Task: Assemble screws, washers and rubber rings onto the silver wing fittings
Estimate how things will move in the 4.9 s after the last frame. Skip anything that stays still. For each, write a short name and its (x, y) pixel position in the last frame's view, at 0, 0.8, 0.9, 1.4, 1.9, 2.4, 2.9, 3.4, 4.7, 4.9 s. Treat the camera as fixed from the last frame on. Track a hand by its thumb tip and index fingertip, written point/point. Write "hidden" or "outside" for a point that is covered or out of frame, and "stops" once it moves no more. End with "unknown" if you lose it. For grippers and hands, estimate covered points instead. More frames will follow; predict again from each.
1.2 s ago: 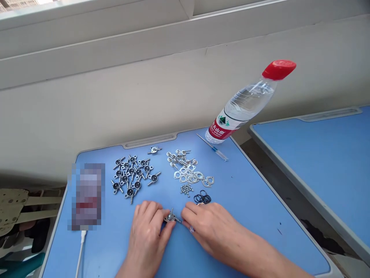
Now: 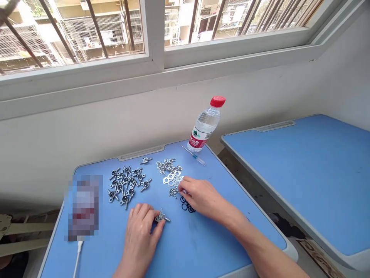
small screwdriver: hidden hidden hidden hidden hidden hidden hidden (179, 197) (162, 214) (163, 215)
left hand: (160, 215)/(160, 218) (159, 217)/(159, 219) (159, 218)/(159, 219) (159, 218)/(159, 218) (160, 218)/(160, 219) (160, 219)/(160, 219) (158, 218)/(157, 226) (160, 219)/(160, 219) stops
right hand: (186, 190)/(183, 196) (172, 201)/(171, 207) (170, 203)/(170, 209) (166, 211)/(163, 217) (167, 212)/(163, 218) (170, 214)/(166, 219) (165, 221)/(160, 228) (174, 198)/(169, 205) (166, 218)/(153, 209) (168, 217)/(151, 210)

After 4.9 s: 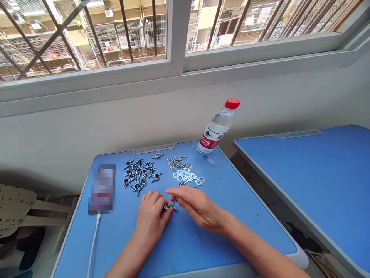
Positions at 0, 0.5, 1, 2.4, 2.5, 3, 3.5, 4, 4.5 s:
silver wing fitting: (169, 205) (170, 205) (170, 205) (169, 206) (169, 205) (170, 205) (169, 205) (168, 206) (174, 213)
small screwdriver: (174, 198) (176, 199) (176, 197) (176, 197) (179, 194) (192, 171) hidden hidden hidden
left hand: (167, 207)/(168, 207) (168, 206)/(168, 206) (168, 207)/(168, 206) (168, 207)/(168, 207) (168, 206)/(167, 206) (168, 205)/(167, 206) (167, 205)/(167, 205) (170, 212)/(164, 206) (164, 215)/(160, 231)
right hand: (179, 200)/(164, 193) (181, 197)/(170, 193) (181, 194)/(168, 189) (174, 199)/(172, 200) (178, 194)/(175, 195) (191, 175)/(190, 182) (187, 190)/(183, 193) (190, 189)/(186, 193) (186, 192)/(185, 195)

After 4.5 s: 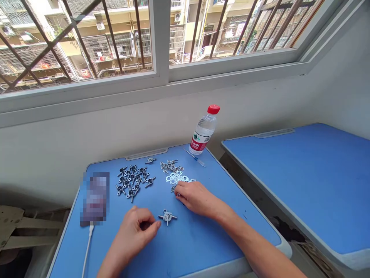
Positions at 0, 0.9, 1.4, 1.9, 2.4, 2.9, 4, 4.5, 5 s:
left hand: (158, 220)/(154, 236) (165, 217)/(170, 215) (164, 219)/(168, 218) stops
right hand: (179, 195)/(178, 198) (182, 194)/(180, 195) (182, 194)/(181, 197) (181, 195)/(180, 197) (179, 193)/(176, 197) (180, 198)/(175, 200) (173, 212)/(171, 217) (173, 210)/(171, 212) (173, 214)/(170, 217)

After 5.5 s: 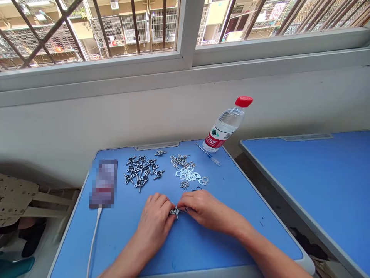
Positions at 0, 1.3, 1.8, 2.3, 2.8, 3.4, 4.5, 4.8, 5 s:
small screwdriver: hidden (192, 186) (189, 198) (185, 199) stops
right hand: (185, 206)/(178, 212) (188, 185)/(187, 200) (189, 194)/(185, 206) (186, 197)/(182, 208) (182, 200)/(178, 209) (184, 203)/(173, 200) (186, 199)/(172, 191) (184, 201)/(173, 194) (186, 201)/(173, 195)

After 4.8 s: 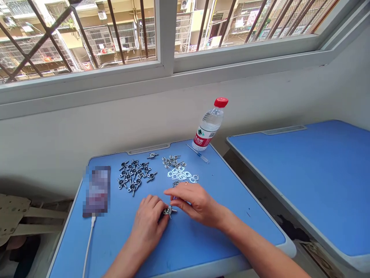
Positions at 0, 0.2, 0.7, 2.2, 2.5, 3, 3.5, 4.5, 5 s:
small screwdriver: (172, 199) (173, 200) (174, 199) (172, 200) (172, 201) (167, 203) (166, 205) (168, 200) (169, 193)
left hand: (165, 213)/(166, 215) (164, 213)/(167, 214) (162, 213)/(167, 212) (164, 211)/(167, 210) (163, 209)/(168, 207) stops
right hand: (173, 200)/(163, 195) (174, 200)/(163, 196) (172, 201)/(162, 196) (172, 199)/(163, 195) (172, 199)/(164, 201) (169, 202)/(160, 201) (169, 202)/(156, 202) (165, 199)/(162, 200) unknown

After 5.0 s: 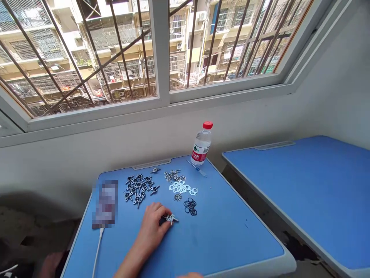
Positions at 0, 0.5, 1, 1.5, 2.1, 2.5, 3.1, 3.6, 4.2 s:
silver wing fitting: (171, 219) (172, 219) (171, 213) (171, 213) stops
small screwdriver: (171, 201) (172, 195) (173, 190) (175, 191) (173, 194) (173, 196) (174, 196) (175, 200) (174, 202)
left hand: (167, 220)/(172, 219) (167, 219)/(172, 220) (169, 218)/(174, 215) (134, 229)/(134, 226) (85, 260)/(85, 274) (146, 224)/(149, 212) (169, 217)/(170, 204) (171, 215)/(174, 210) (171, 214)/(174, 213)

